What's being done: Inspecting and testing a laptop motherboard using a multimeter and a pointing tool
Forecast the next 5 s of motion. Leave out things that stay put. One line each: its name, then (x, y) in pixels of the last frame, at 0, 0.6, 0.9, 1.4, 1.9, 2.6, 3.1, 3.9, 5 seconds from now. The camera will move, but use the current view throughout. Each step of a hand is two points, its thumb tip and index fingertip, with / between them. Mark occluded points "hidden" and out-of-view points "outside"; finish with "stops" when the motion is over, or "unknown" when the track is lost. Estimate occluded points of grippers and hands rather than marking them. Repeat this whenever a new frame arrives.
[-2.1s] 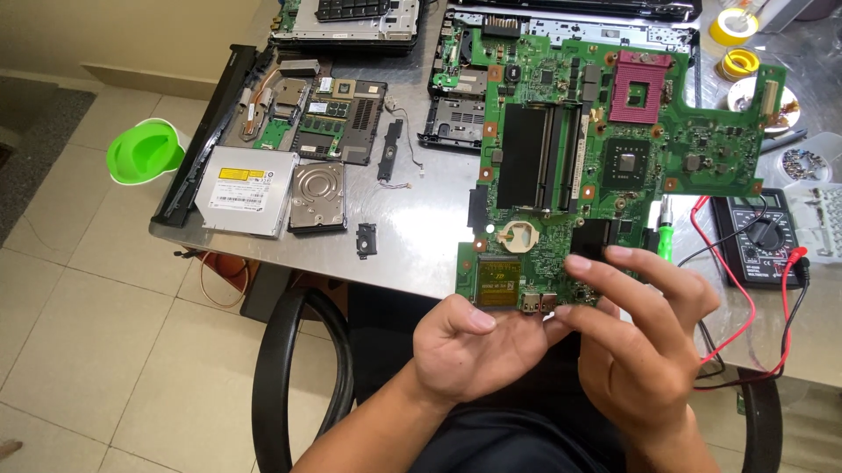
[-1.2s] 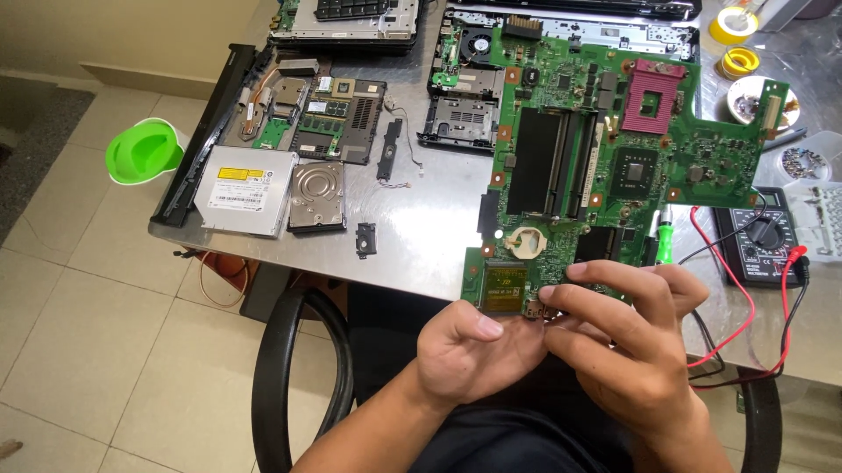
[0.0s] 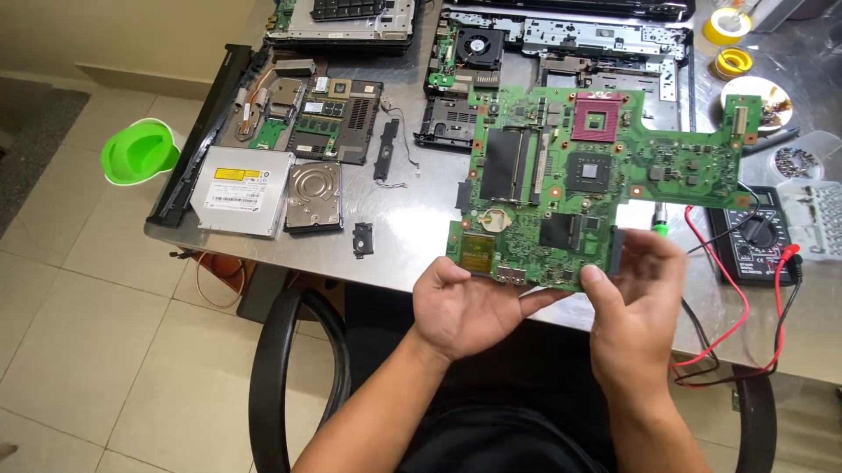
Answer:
green laptop motherboard: (584, 175) (569, 183) (571, 181) (580, 184) (552, 199) (552, 201) (566, 199) (559, 203) (559, 202)
left hand: (470, 273)/(531, 218) (460, 275)/(504, 212) (460, 241)/(503, 214) (344, 219)/(423, 172) (395, 122)/(435, 111) (457, 172)/(433, 128) (472, 208)/(453, 147) (479, 223)/(441, 148) (485, 228)/(443, 146)
right hand: (589, 270)/(633, 238) (572, 265)/(584, 243) (595, 255)/(600, 237) (601, 265)/(613, 244) (575, 279)/(575, 258) (576, 280)/(572, 255) (586, 277)/(584, 251) stops

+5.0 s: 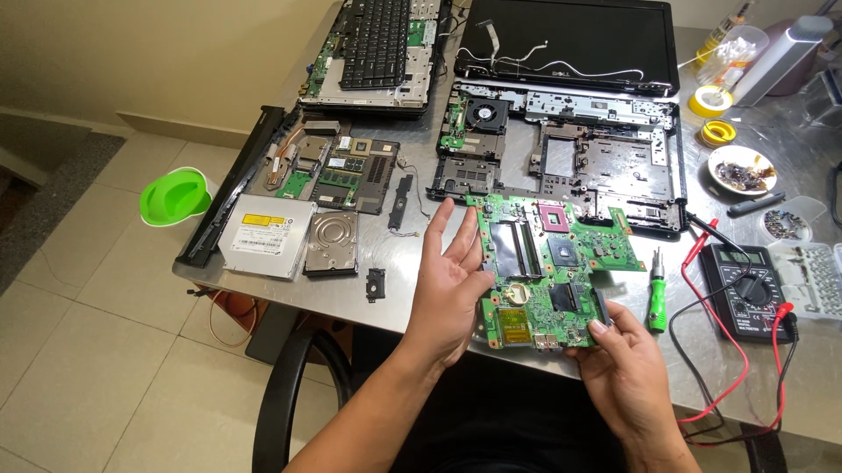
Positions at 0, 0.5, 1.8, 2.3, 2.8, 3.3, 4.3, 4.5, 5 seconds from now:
green laptop motherboard: (556, 256) (594, 259) (523, 259) stops
gray pen-shaped pointing tool: (754, 204) (754, 204) (754, 204) (754, 204) (754, 204) (754, 204) (751, 194) (752, 199) (558, 366)
left hand: (489, 277)/(452, 203) (482, 304)/(434, 221) (441, 291)/(432, 263) (466, 282)/(447, 249) (488, 313)/(467, 261) (486, 324)/(487, 274) (486, 315)/(483, 273) (483, 310)/(481, 271) (525, 359)/(524, 369)
right hand: (590, 324)/(587, 305) (604, 338)/(614, 307) (593, 243)/(584, 240) (583, 247)/(582, 234) (632, 259)/(632, 231) (724, 304)/(746, 272) (758, 201)/(755, 194) (757, 198)/(785, 179) (594, 385)/(600, 369)

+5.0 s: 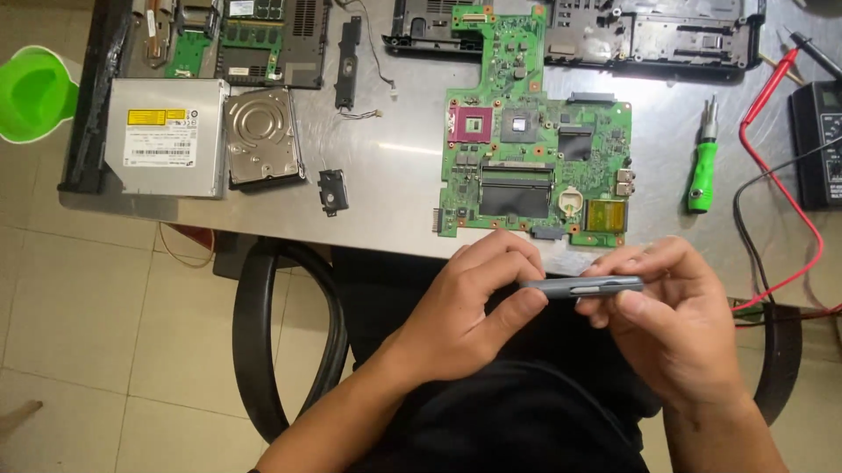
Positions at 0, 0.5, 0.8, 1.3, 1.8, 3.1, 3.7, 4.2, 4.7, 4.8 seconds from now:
green laptop motherboard: (520, 133) (520, 133) (520, 133) (520, 133) (521, 134) (512, 140) (530, 100) (525, 116) (493, 107) (487, 109)
gray pen-shaped pointing tool: (581, 286) (580, 302) (572, 295) (650, 279) (638, 259) (703, 244) (794, 234) (835, 206) (811, 172) (761, 199)
left hand: (540, 292)/(534, 294) (527, 284)/(554, 301) (528, 296)/(538, 335) (527, 294)/(535, 286) (436, 121)/(433, 93) (456, 160)/(434, 109) (478, 110)/(513, 82) (486, 140)/(513, 116) (479, 149)/(464, 155) (480, 163)/(457, 121)
right hand: (624, 300)/(631, 277) (631, 297)/(598, 268) (617, 274)/(591, 260) (677, 225)/(660, 226) (659, 193)/(633, 214) (732, 156)/(697, 194) outside/(812, 161) outside (837, 147)/outside (817, 148)/(800, 122)

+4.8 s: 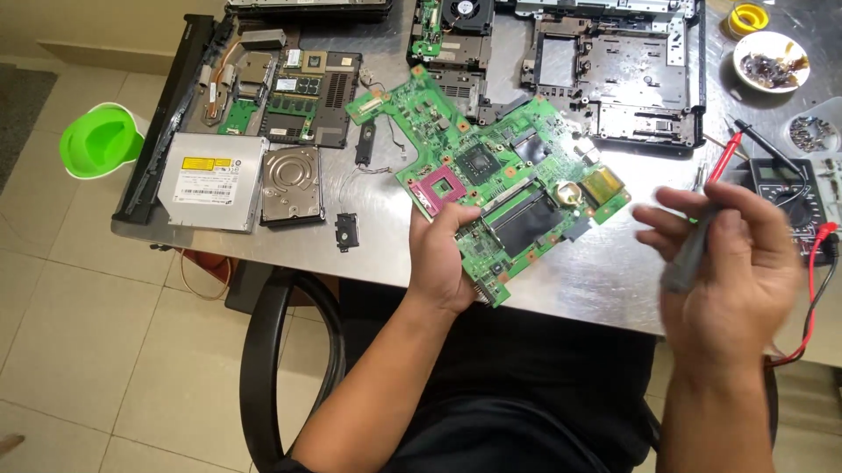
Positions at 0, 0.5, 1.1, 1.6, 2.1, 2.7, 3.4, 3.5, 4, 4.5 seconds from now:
green laptop motherboard: (482, 169) (475, 184) (475, 183) (482, 184) (477, 180) (475, 182) stops
gray pen-shaped pointing tool: (692, 247) (596, 260) (559, 233) (572, 242) (553, 235) (558, 224) (551, 228) (545, 233) (591, 210) (587, 208)
right hand: (727, 209)/(713, 189) (563, 239)/(564, 223) (530, 222)/(549, 218) (541, 232)/(564, 229) (519, 225)/(546, 220) (527, 212)/(557, 209) (520, 218)/(549, 214) (515, 223)/(543, 220) (588, 212)/(591, 203) (555, 202)/(585, 195)

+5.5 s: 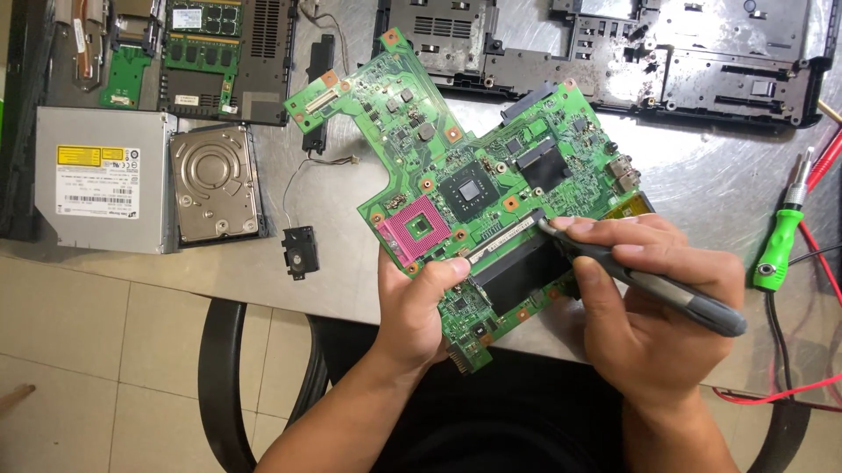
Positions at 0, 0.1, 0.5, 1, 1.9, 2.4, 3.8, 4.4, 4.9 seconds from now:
green laptop motherboard: (474, 198) (478, 199) (481, 197) (502, 148) (507, 169) (513, 141) outside outside outside
gray pen-shaped pointing tool: (645, 279) (656, 278) (686, 285) (761, 332) outside (644, 450) (716, 90) (729, 108) (694, 132)
left hand: (462, 259)/(438, 197) (463, 259)/(441, 200) (462, 257)/(447, 204) (454, 206)/(475, 187) (459, 231)/(491, 186) (477, 200)/(507, 162) (519, 20)/outside (527, 40)/(521, 15) (536, 43)/(534, 11)
right hand: (586, 255)/(642, 261) (591, 253)/(651, 258) (624, 259)/(682, 269) unknown

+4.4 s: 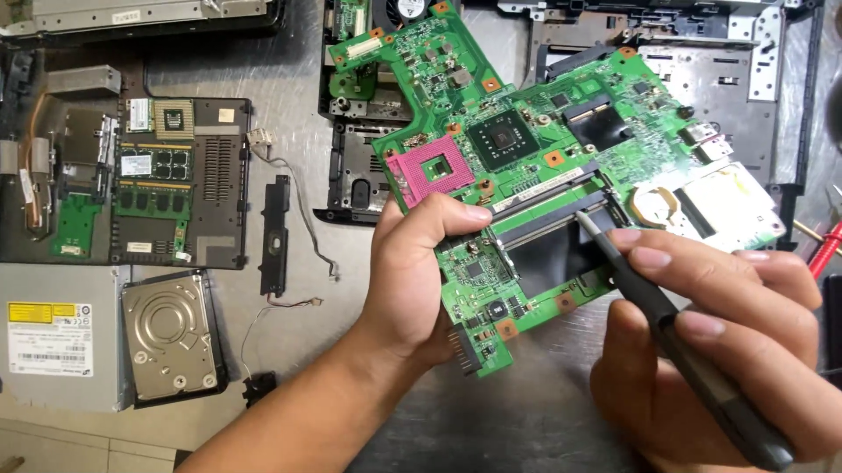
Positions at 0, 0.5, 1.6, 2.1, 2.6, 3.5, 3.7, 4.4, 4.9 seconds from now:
gray pen-shaped pointing tool: (684, 344) (651, 358) (702, 339) (722, 334) (710, 336) (807, 278) outside (780, 342) (787, 350)
left hand: (478, 212)/(471, 181) (487, 219)/(484, 179) (491, 217)/(485, 173) (494, 222)/(476, 171) (500, 225)/(484, 167) (480, 212)/(457, 172) (459, 198)/(450, 201) (471, 216)/(453, 154) (476, 221)/(459, 149)
right hand: (635, 287)/(685, 292) (618, 305)/(630, 329) (640, 296)/(705, 297) (676, 310)/(712, 321) (639, 298)/(705, 307) outside outside (727, 305)/(827, 329) (724, 305)/(836, 348)

